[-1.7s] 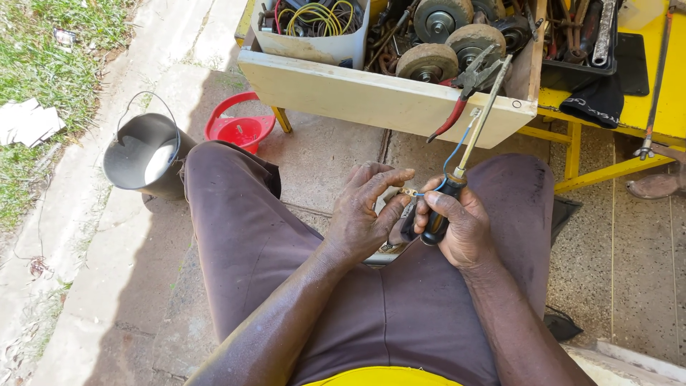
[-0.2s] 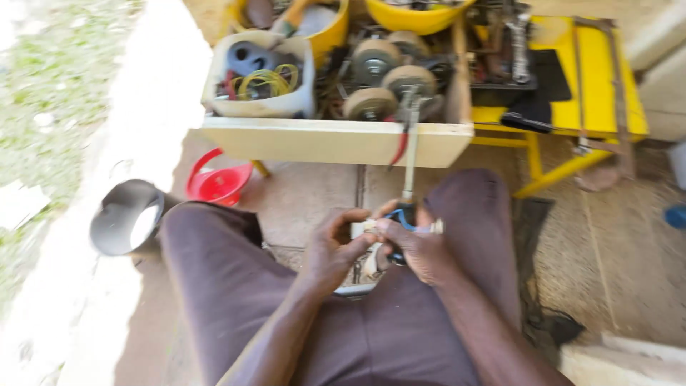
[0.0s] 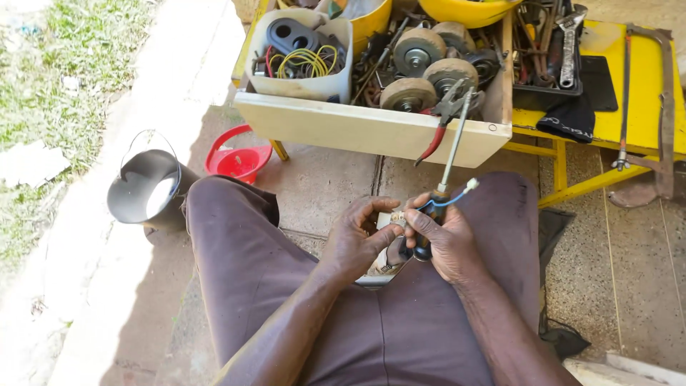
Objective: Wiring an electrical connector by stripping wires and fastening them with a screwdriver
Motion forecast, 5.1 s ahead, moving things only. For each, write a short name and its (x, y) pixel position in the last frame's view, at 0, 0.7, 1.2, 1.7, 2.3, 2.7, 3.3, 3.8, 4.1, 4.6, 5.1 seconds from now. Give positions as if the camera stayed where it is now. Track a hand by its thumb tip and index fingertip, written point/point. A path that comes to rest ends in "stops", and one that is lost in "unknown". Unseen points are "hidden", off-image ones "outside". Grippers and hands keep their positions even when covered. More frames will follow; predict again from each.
black-handled screwdriver: (444, 182) (447, 181) (451, 184) (465, 184) (468, 183) (477, 180) (482, 182) (478, 185) (477, 186) (444, 224) (447, 226)
white connector with blue wire: (400, 218) (397, 217) (399, 214) (403, 217) (391, 204) (409, 229) (395, 219) (400, 233) (399, 236) (390, 233) (389, 229)
left hand: (401, 229)/(396, 203) (396, 218)/(395, 215) (387, 216)/(402, 210) (396, 218)/(401, 214) (384, 199)/(386, 201) (401, 230)/(417, 238) (387, 218)/(411, 215) (407, 239)/(419, 227) (410, 240)/(420, 230) (404, 231)/(409, 221) (404, 233)/(404, 209)
right hand: (407, 216)/(416, 208) (413, 208)/(419, 203) (419, 213)/(418, 216) (419, 203)/(424, 209) (425, 204)/(431, 208) (434, 190)/(439, 201) (442, 190)/(449, 200) (436, 201)/(439, 206) (432, 204)/(439, 206) (404, 266)/(409, 256) (404, 269)/(409, 257)

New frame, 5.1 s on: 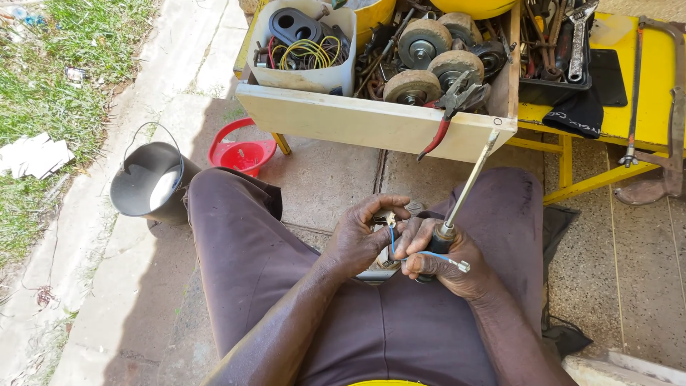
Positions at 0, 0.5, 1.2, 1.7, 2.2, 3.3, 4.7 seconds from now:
black-handled screwdriver: (450, 220) (432, 232) (445, 220) (455, 190) (412, 188) (419, 156) (470, 153)
white connector with blue wire: (391, 222) (388, 224) (386, 218) (390, 201) (371, 187) (368, 115) (368, 111)
left hand: (407, 226)/(408, 202) (405, 223)/(394, 213) (401, 218)/(393, 207) (397, 210)/(401, 205) (364, 194)/(369, 193) (374, 121)/(370, 121) (361, 119)/(361, 110)
right hand: (407, 262)/(411, 251) (392, 275)/(398, 259) (402, 261)/(407, 248) (419, 210)/(421, 210) (412, 217)/(411, 195) (410, 195)/(425, 163) (459, 183)/(457, 172)

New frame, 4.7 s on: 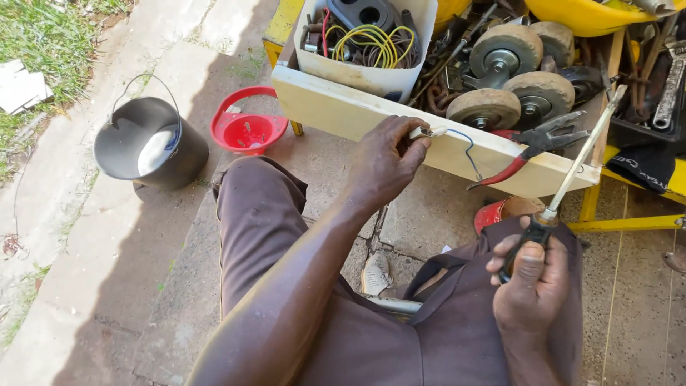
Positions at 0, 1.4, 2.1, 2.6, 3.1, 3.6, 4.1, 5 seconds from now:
black-handled screwdriver: (552, 209) (451, 194) (499, 212) (506, 214) (510, 226) (510, 235) (517, 247) (526, 240)
white connector with blue wire: (434, 132) (425, 132) (424, 135) (454, 219) (466, 237) (480, 253) (486, 259) (483, 242)
left hand: (425, 140)/(425, 128) (417, 139)/(421, 129) (417, 142)/(423, 129) (444, 219)/(451, 206) (458, 244)/(462, 230) (487, 280)/(490, 253) (484, 265)/(505, 253) (457, 240)/(467, 225)
right hand: (534, 244)/(526, 224) (451, 231)/(445, 250) (475, 249)/(473, 225) (467, 236)/(475, 224) (471, 249)/(478, 242) (475, 258)/(478, 247) (481, 263)/(485, 258) (483, 257)/(491, 248)

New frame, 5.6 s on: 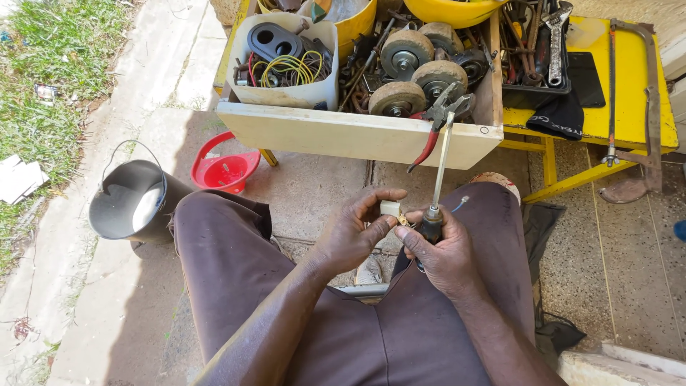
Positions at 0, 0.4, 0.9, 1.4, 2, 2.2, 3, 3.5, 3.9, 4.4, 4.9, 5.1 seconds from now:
white connector with blue wire: (400, 216) (404, 214) (406, 207) (399, 216) (410, 206) (408, 208) (400, 219) (402, 218) (402, 222) (402, 222) (392, 209) (395, 209)
left hand: (395, 220)/(403, 197) (391, 222)/(408, 196) (405, 210)/(398, 208) (395, 216)/(393, 214) (393, 209)/(394, 222) (402, 214)/(398, 181) (388, 205)/(396, 200) (402, 215)/(401, 200) (391, 218)/(393, 205) (393, 213)/(403, 195) (383, 200)/(386, 190) (385, 201)/(390, 189)
right hand: (400, 231)/(409, 217) (409, 223)/(415, 215) (407, 223)/(416, 218) (394, 229)/(407, 223) (413, 217)/(418, 212) (414, 219)/(414, 213) (406, 233)/(408, 221) (401, 231)/(410, 221) (404, 237)/(410, 227) (412, 229)/(409, 231) (420, 228)/(407, 228) (410, 237)/(402, 228)

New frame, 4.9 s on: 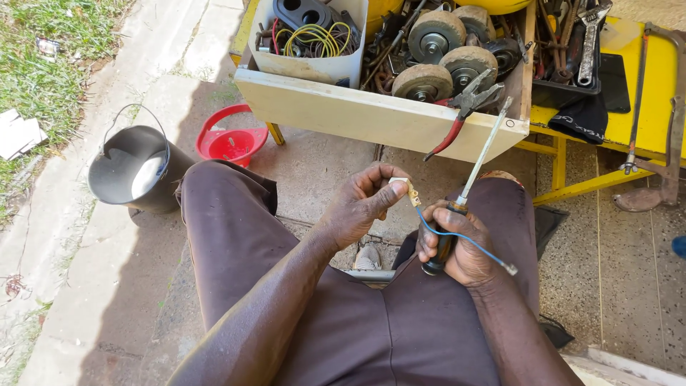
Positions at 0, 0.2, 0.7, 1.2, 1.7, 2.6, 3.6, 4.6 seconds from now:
black-handled screwdriver: (464, 195) (459, 197) (459, 195) (455, 195) (446, 197) (528, 101) (519, 79) (519, 79)
white connector with blue wire: (413, 195) (414, 196) (413, 204) (408, 204) (403, 193) (378, 166) (388, 168) (381, 158)
red-handled pliers: (465, 107) (465, 107) (465, 107) (465, 107) (465, 107) (465, 107) (463, 106) (402, 204)
left hand: (405, 185)/(407, 175) (407, 186)/(411, 175) (415, 211)/(416, 187) (414, 214)/(413, 198) (413, 205)/(410, 193) (380, 180)/(384, 174) (380, 171)/(398, 172) (372, 162)/(376, 158)
right hand: (437, 217)/(423, 217) (425, 225)/(418, 217) (423, 225)/(421, 217) (423, 223)/(419, 215) (421, 215)/(417, 217) (518, 138)/(545, 107) (435, 128)/(439, 146) (395, 234)/(384, 221)

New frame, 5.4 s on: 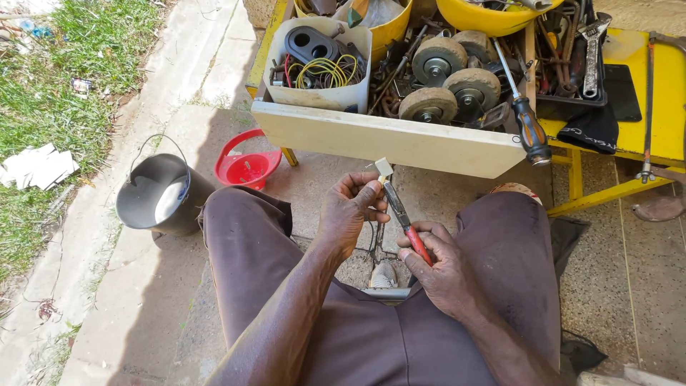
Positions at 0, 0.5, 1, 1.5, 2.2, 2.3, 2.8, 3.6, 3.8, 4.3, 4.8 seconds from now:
white connector with blue wire: (384, 175) (385, 177) (384, 180) (372, 181) (381, 190) (380, 190) (387, 182) (391, 192) stops
red-handled pliers: (406, 223) (411, 226) (412, 227) (408, 232) (413, 229) (419, 227) (409, 230) (415, 227) (412, 227) (410, 231) (418, 230)
left hand: (378, 184)/(376, 181) (380, 188)/(377, 184) (380, 189)/(377, 185) (385, 188)/(378, 191) (380, 187)/(378, 171) (379, 188)/(374, 177) (378, 182)/(369, 180) (388, 192)/(396, 205) (384, 191)/(385, 209) (382, 192)/(386, 211) (376, 192)/(390, 215)
right hand: (405, 252)/(399, 244) (408, 252)/(405, 245) (410, 248)/(410, 242) (407, 252)/(423, 222) (409, 243)/(410, 245) (413, 241)/(412, 241) (399, 245)/(408, 230) (405, 241)/(416, 226) (408, 248)/(414, 234) (407, 247)/(411, 231) (401, 242)/(416, 208)

